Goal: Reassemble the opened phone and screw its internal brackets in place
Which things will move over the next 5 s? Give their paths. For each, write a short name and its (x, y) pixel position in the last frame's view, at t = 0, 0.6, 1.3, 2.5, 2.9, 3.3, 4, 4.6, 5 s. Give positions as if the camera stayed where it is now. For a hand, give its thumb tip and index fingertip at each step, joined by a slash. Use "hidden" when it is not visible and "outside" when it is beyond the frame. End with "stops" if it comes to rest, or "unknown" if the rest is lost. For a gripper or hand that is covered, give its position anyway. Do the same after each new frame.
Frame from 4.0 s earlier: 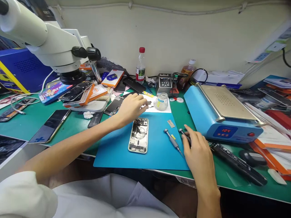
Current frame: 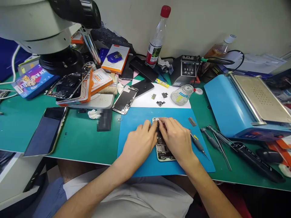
left hand: (153, 132)/(155, 122) (153, 132)/(155, 120) (147, 128)/(151, 126) (152, 132)/(155, 123) (152, 133)/(155, 121) (153, 131)/(155, 123) stops
right hand: (156, 126)/(160, 120) (161, 128)/(164, 120) (161, 123)/(160, 122) (161, 124)/(160, 119) (161, 126)/(160, 120) (160, 126)/(161, 120) (159, 123)/(160, 119) (160, 124)/(160, 121) (162, 123)/(160, 119)

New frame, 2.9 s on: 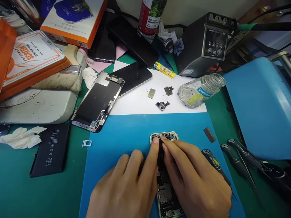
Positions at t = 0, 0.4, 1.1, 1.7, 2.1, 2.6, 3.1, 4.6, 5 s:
left hand: (148, 164)/(154, 141) (150, 162)/(153, 142) (148, 164)/(153, 141) (149, 162)/(153, 142) (150, 161)/(154, 142) (150, 161)/(154, 142) (148, 159)/(154, 138) (142, 160)/(154, 143) (144, 163)/(155, 146)

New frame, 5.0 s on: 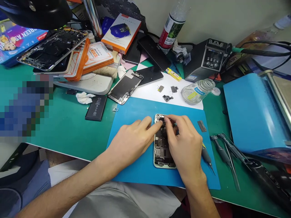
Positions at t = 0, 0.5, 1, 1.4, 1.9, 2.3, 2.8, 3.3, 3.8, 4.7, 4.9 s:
left hand: (149, 130)/(159, 122) (152, 127)/(159, 120) (152, 127)/(161, 120) (153, 126)/(160, 119) (152, 128)/(157, 122) (151, 127)/(154, 124) (151, 128)/(156, 121) (151, 127)/(156, 122) (145, 122)/(152, 119) (148, 130)/(157, 121) (148, 129)/(156, 121)
right hand: (166, 119)/(166, 118) (165, 119)/(165, 119) (166, 120)/(165, 119) (166, 120)/(165, 119) (170, 128)/(165, 124) (167, 127)/(163, 120) (166, 129)/(163, 121) (164, 133)/(160, 129) (161, 134)/(157, 126) (165, 131)/(161, 127) (163, 132)/(159, 128)

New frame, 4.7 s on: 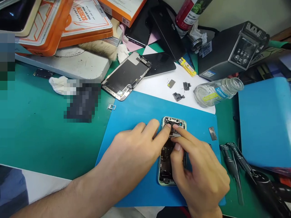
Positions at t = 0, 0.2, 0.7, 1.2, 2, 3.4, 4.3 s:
left hand: (154, 137)/(165, 126) (153, 136)/(164, 126) (151, 133)/(163, 125) (153, 135)/(163, 126) (155, 134)/(164, 124) (149, 133)/(156, 130) (151, 134)/(154, 141)
right hand: (176, 142)/(172, 137) (173, 142)/(169, 137) (173, 144)/(169, 136) (170, 145)/(167, 135) (168, 145)/(165, 134) (175, 148)/(170, 139) (175, 146)/(165, 135)

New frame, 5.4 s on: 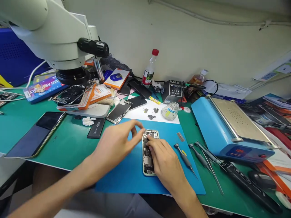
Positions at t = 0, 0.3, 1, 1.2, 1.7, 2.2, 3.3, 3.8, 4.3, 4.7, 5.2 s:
rear dual camera module: (151, 117) (151, 117) (166, 136) (169, 140) (155, 134) (154, 135) (139, 144) stops
left hand: (142, 128)/(141, 127) (154, 119)/(152, 111) (173, 145)/(172, 136) (173, 149)/(172, 138) (135, 140)/(140, 139) (136, 144)/(141, 140) (134, 149)/(141, 139) (140, 153)/(141, 145) (140, 144)/(138, 145) (139, 143)/(137, 145) (139, 143)/(136, 145)
right hand: (154, 147)/(145, 144) (154, 148)/(147, 145) (177, 141)/(164, 133) (173, 144)/(163, 135) (159, 137)/(154, 131) (156, 137)/(154, 132) (154, 166)/(147, 140) (157, 167)/(153, 165) (147, 165)/(142, 162) (146, 161)/(139, 157) (146, 160)/(140, 158)

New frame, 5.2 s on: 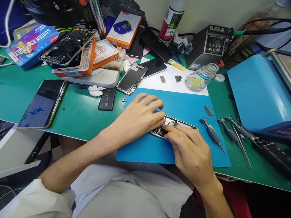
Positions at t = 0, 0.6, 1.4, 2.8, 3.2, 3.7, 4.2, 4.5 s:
SIM card tray: (124, 100) (124, 100) (124, 100) (125, 99) (131, 108) (197, 169) (194, 151) (191, 147)
left hand: (162, 117)/(157, 119) (156, 116)/(159, 117) (157, 116)/(158, 117) (126, 99)/(132, 91) (135, 113)/(136, 114) (201, 174)/(197, 175) (172, 145)/(176, 124) (176, 146)/(172, 123)
right hand: (171, 136)/(164, 134) (171, 140)/(165, 138) (169, 135)/(161, 133) (188, 139)/(188, 123) (206, 171)/(213, 168) (204, 182)/(214, 188) (208, 163)/(209, 153) (200, 158)/(202, 158)

